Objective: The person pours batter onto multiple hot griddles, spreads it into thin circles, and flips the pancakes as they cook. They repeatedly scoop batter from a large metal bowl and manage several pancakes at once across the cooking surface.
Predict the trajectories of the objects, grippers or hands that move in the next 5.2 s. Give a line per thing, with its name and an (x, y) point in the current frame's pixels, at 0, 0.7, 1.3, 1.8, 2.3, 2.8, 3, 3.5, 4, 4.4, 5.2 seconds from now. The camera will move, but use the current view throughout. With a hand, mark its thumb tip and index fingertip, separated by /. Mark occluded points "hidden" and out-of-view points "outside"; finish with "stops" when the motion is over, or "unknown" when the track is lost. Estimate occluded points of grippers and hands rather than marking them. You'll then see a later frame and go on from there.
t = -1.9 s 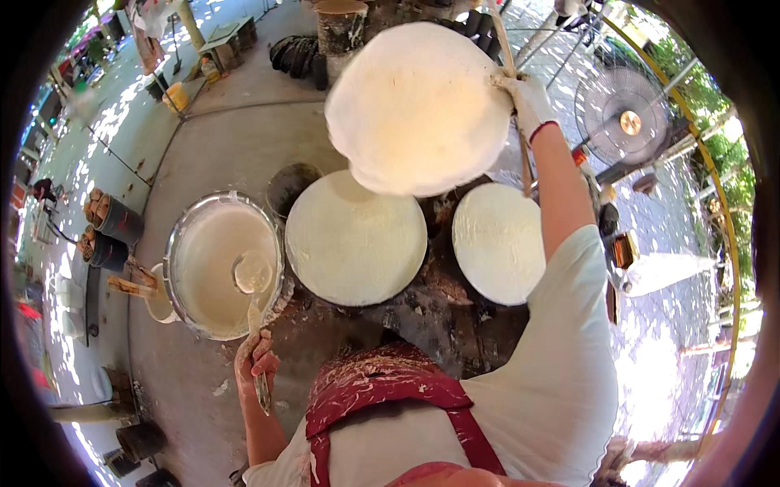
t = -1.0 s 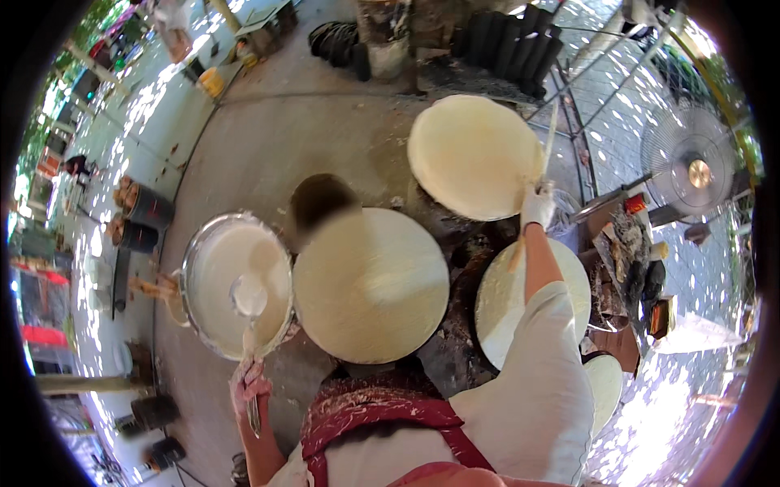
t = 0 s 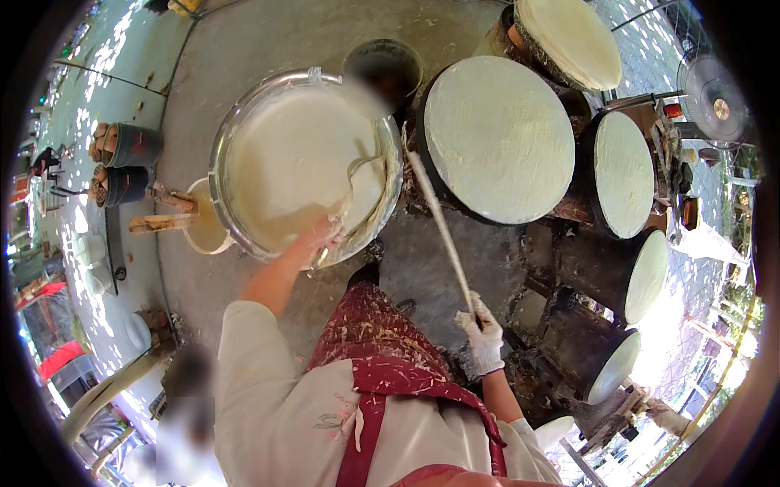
batter-coated metal ladle: (345, 207) (261, 334) (567, 279) (619, 399) (619, 384) (662, 350) (646, 346) (648, 330) (643, 331) (639, 330) (637, 326)
long flat wooden spreader stick: (447, 243) (413, 279) (553, 328) (557, 411) (600, 396) (602, 393) (616, 379) (611, 387) (615, 386) (619, 378) (626, 376)
left hand: (342, 216)/(341, 230) (249, 355)/(271, 365) (540, 305)/(524, 318) (619, 395)/(610, 400) (616, 387)/(613, 385) (649, 357)/(649, 355) (641, 346)/(641, 345) (641, 335)/(639, 335) (635, 338)/(632, 339) (631, 338)/(628, 339) (632, 329)/(633, 322)
right hand: (463, 316)/(472, 297) (458, 371)/(461, 353) (519, 374)/(529, 365) (530, 421)/(531, 418) (582, 401)/(582, 402) (596, 393)/(595, 393) (604, 386)/(601, 384) (599, 397)/(599, 394) (601, 399)/(601, 395) (603, 398)/(604, 393) (609, 397)/(609, 392)

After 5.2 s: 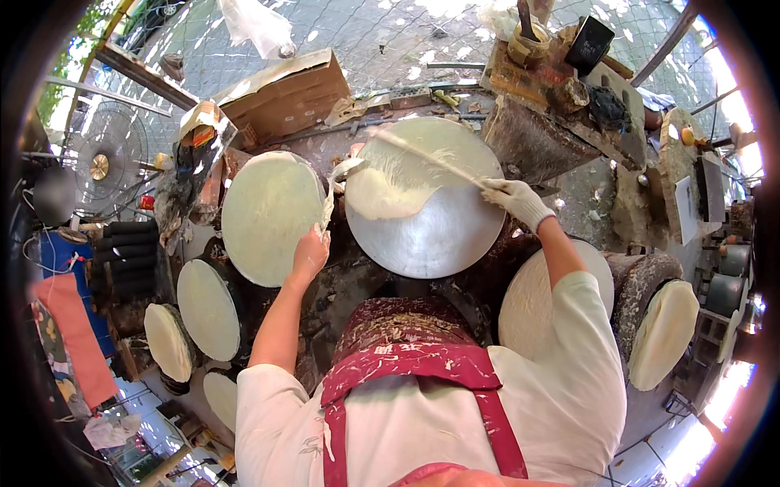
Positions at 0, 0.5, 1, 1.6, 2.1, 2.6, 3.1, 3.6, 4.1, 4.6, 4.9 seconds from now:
batter-coated metal ladle: (328, 209) (357, 275) (264, 242) (281, 272) (307, 291) (314, 292) (335, 272) (429, 197) (402, 242) (327, 273) (235, 294)
long flat wooden spreader stick: (441, 163) (467, 252) (389, 236) (448, 237) (470, 227) (489, 181) (478, 252) (481, 268) (429, 253) (473, 253) (382, 253)
left hand: (327, 233)/(319, 235) (340, 304)/(333, 300) (270, 273)/(272, 276) (289, 299)/(294, 303) (318, 315)/(322, 320) (324, 315)/(329, 319) (341, 292)/(344, 299) (428, 206)/(422, 214) (411, 250)/(407, 253) (309, 286)/(328, 298) (234, 311)/(247, 316)
right hand: (487, 201)/(482, 193) (481, 294)/(476, 288) (378, 259)/(384, 261) (439, 282)/(443, 284) (470, 276)/(473, 275) (499, 205)/(515, 198) (485, 287)/(483, 279) (474, 306)/(473, 299) (435, 297)/(434, 291) (465, 301)/(469, 289) (416, 301)/(422, 286)

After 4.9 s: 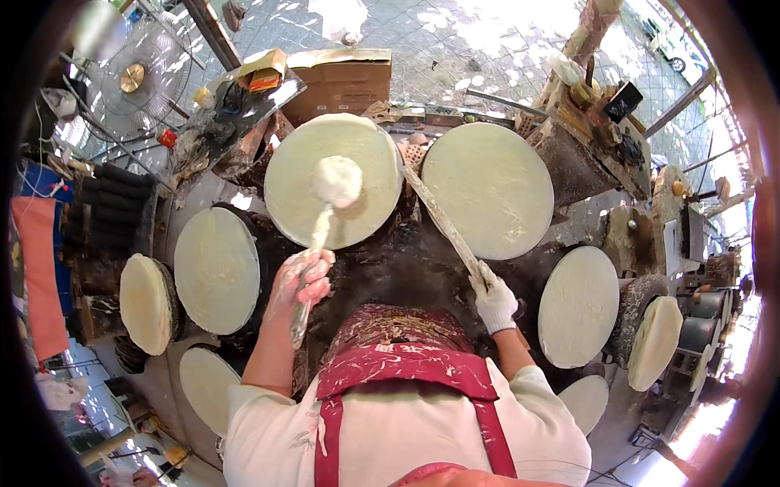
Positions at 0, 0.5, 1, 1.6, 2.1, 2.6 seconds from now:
batter-coated metal ladle: (322, 229) (228, 299) (227, 413) outside outside outside
long flat wooden spreader stick: (450, 231) (380, 139) (269, 133) (124, 350) (78, 341) (156, 348)
thin round pale pancake: (333, 180) (329, 182) (313, 182) (193, 348) (113, 314) (132, 320)
left hand: (314, 250)/(329, 259) (225, 330)/(238, 322) (240, 440)/(240, 429) outside outside outside
right hand: (478, 279)/(483, 267) (400, 168)/(404, 154) (330, 157)/(326, 139) (142, 341)/(133, 323) (81, 323)/(78, 318) (151, 326)/(148, 324)

